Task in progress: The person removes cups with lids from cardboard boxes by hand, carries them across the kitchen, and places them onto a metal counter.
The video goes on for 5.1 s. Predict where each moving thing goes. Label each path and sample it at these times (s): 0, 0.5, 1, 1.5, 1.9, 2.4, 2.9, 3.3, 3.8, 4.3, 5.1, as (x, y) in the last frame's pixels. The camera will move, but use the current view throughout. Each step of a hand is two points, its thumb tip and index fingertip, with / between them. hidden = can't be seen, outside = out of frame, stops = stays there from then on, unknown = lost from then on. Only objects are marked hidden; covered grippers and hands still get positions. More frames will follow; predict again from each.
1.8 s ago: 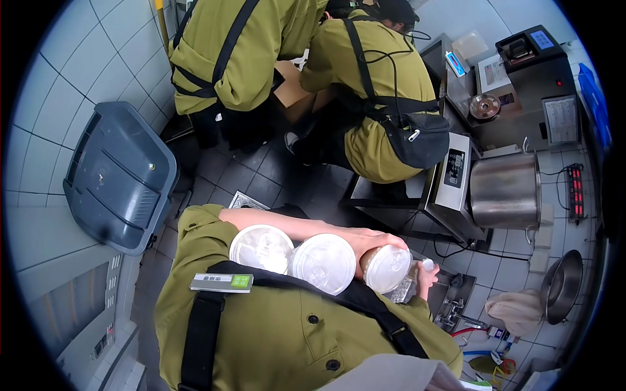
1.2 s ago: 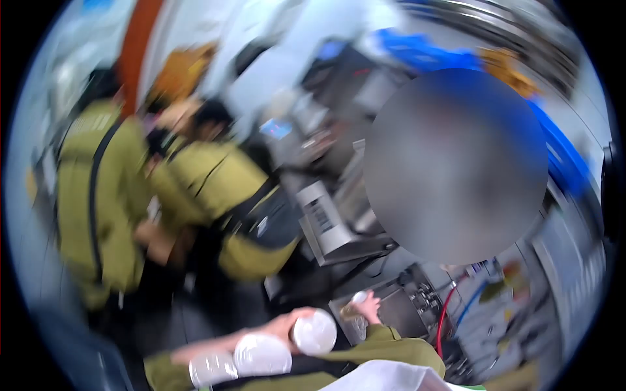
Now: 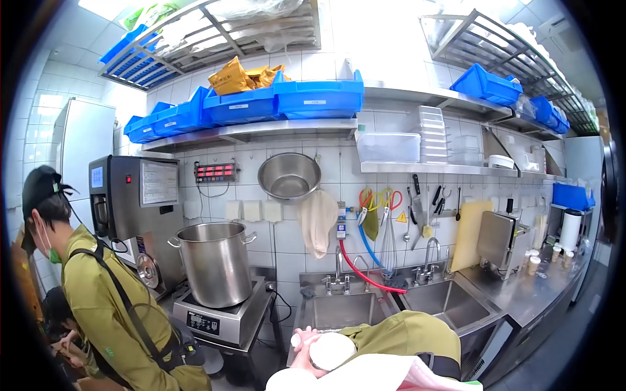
drink cup with white lid: (296, 341) (301, 341) (302, 342) (271, 363) outside outside outside outside outside outside outside
drink cup with white lid: (332, 351) (347, 347) (342, 352) (298, 366) (273, 381) outside outside outside outside outside outside
drink cup with white lid: (291, 381) (305, 378) outside outside outside outside outside outside outside outside outside
left hand: (334, 368)/(319, 334) (344, 365)/(335, 331) (342, 372)/(327, 339) (312, 382)/(281, 351) outside/(248, 373) outside outside outside outside outside outside
right hand: (295, 352)/(294, 331) (304, 352)/(300, 332) (307, 351)/(298, 331) (283, 363)/(258, 348) outside outside outside outside outside outside outside

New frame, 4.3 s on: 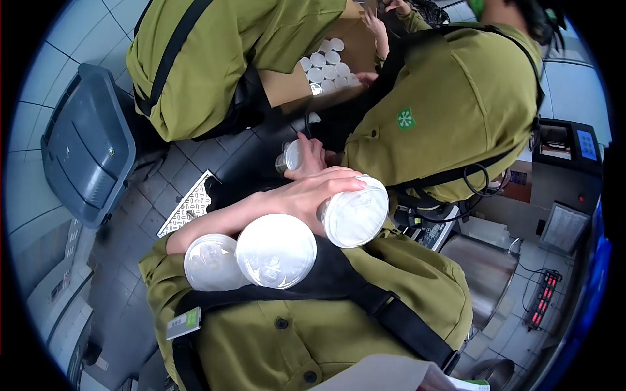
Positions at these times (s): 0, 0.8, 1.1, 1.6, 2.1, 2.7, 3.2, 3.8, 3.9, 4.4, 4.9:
drink cup with white lid: (290, 157) (269, 164) (266, 164) (268, 167) stops
drink cup with white lid: (353, 211) (327, 234) (325, 236) (326, 241) (328, 240) (334, 241) stops
drink cup with white lid: (276, 251) (242, 269) (239, 271) (240, 273) (244, 272) stops
drink cup with white lid: (213, 263) (176, 277) (174, 278) (175, 278) (176, 276) stops
left hand: (332, 231)/(364, 186) (307, 255)/(339, 210) (306, 256)/(338, 214) (305, 260)/(338, 220) (307, 257)/(343, 220) (312, 259)/(350, 220) (308, 260)/(348, 226) stops
right hand: (291, 173)/(302, 135) (269, 180)/(284, 140) (266, 181)/(281, 143) (267, 184)/(284, 144) stops

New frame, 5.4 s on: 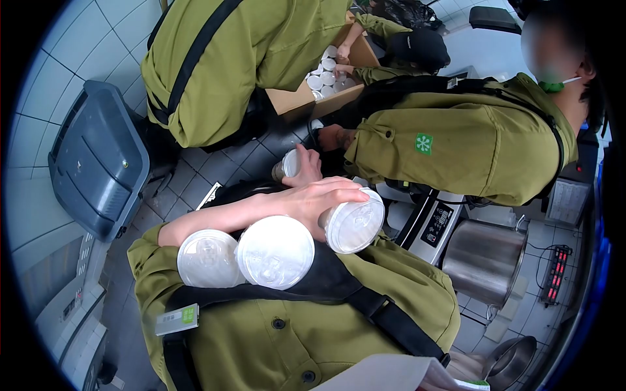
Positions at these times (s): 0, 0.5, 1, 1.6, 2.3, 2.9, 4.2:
drink cup with white lid: (287, 165) (286, 165) (285, 165) (298, 144) (302, 148) (302, 143) (299, 142)
drink cup with white lid: (353, 221) (353, 219) (352, 217) (338, 220) (338, 231) (341, 233) (343, 230)
drink cup with white lid: (276, 252) (276, 250) (275, 249) (256, 250) (253, 255) (256, 256) (261, 256)
drink cup with white lid: (208, 259) (208, 257) (206, 257) (190, 255) (188, 256) (192, 259) (194, 259)
left hand: (333, 240)/(367, 198) (332, 238)/(367, 196) (334, 238)/(366, 195) (320, 237)/(350, 196) (319, 247)/(353, 208) stops
right hand: (286, 181)/(298, 144) (285, 182)/(297, 145) (286, 181)/(297, 145) (295, 157)/(311, 123) (297, 160)/(317, 129) (297, 155)/(319, 125) (294, 156)/(314, 123)

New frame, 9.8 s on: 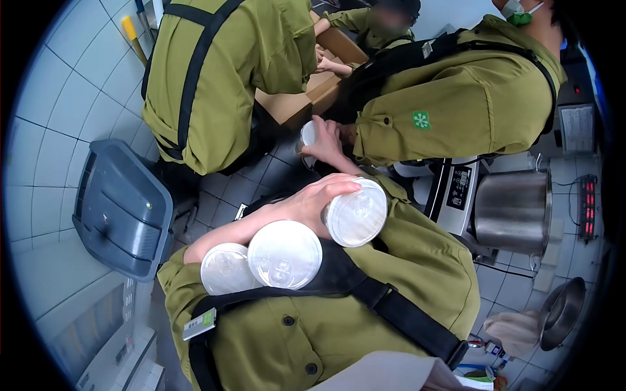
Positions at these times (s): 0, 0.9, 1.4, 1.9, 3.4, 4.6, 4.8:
drink cup with white lid: (307, 137) (323, 103) (327, 81) (338, 55) (293, 62) stops
drink cup with white lid: (354, 212) (332, 208) (315, 197) (341, 120) (397, 34) (376, 8) (364, 21)
drink cup with white lid: (285, 254) (252, 248) (229, 234) (281, 126) (377, 55) (377, 60) (373, 66)
drink cup with white lid: (227, 269) (196, 258) (176, 243) (227, 133) (342, 68) (340, 64) (338, 73)
left hand: (346, 232)/(359, 187) (322, 227)/(326, 178) (302, 214)/(298, 158) (339, 119)/(338, 65) (397, 45)/(390, 11) (403, 42)/(396, 18) (397, 46)/(397, 31)
right hand: (306, 150)/(315, 116) (316, 112)/(337, 85) (319, 86)/(340, 65) (331, 60)/(347, 43) outside (384, 18)/outside (368, 29)/(358, 10)

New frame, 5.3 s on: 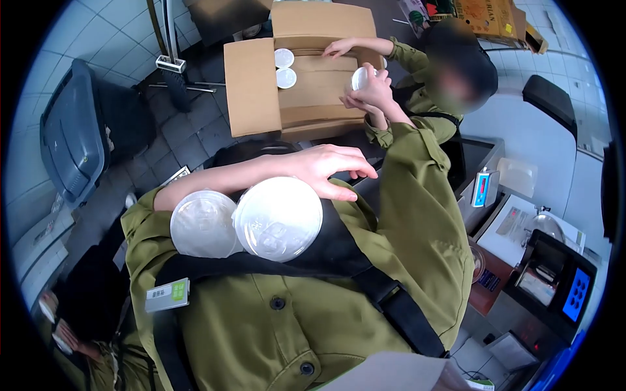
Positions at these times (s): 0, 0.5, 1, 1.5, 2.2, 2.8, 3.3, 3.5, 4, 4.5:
drink cup with white lid: (359, 83) (289, 103) stops
drink cup with white lid: (279, 219) (286, 210) (296, 214) (340, 236) (374, 85) (372, 69) (356, 66) (348, 72) (335, 69) (324, 78)
drink cup with white lid: (205, 225) (211, 221) (222, 208) (216, 227) (236, 270) (284, 246) (296, 247) (292, 246) (295, 246) (283, 231)
left hand: (352, 199)/(373, 177) (348, 194)/(367, 175) (354, 196)/(370, 186) (365, 135)/(370, 121) (366, 192)/(375, 180) (400, 188)/(408, 170) (402, 180)/(408, 162) (396, 178)/(404, 160) (391, 173)/(398, 155) (395, 167)/(397, 155)
right hand: (351, 93)/(366, 66) (333, 53)/(342, 25) (311, 236)/(255, 242) (369, 254)/(331, 231) (369, 93)/(384, 61) (364, 77)/(374, 46) (348, 76)/(361, 48) (340, 82)/(355, 56) (324, 81)/(341, 56) (350, 65)/(356, 62)

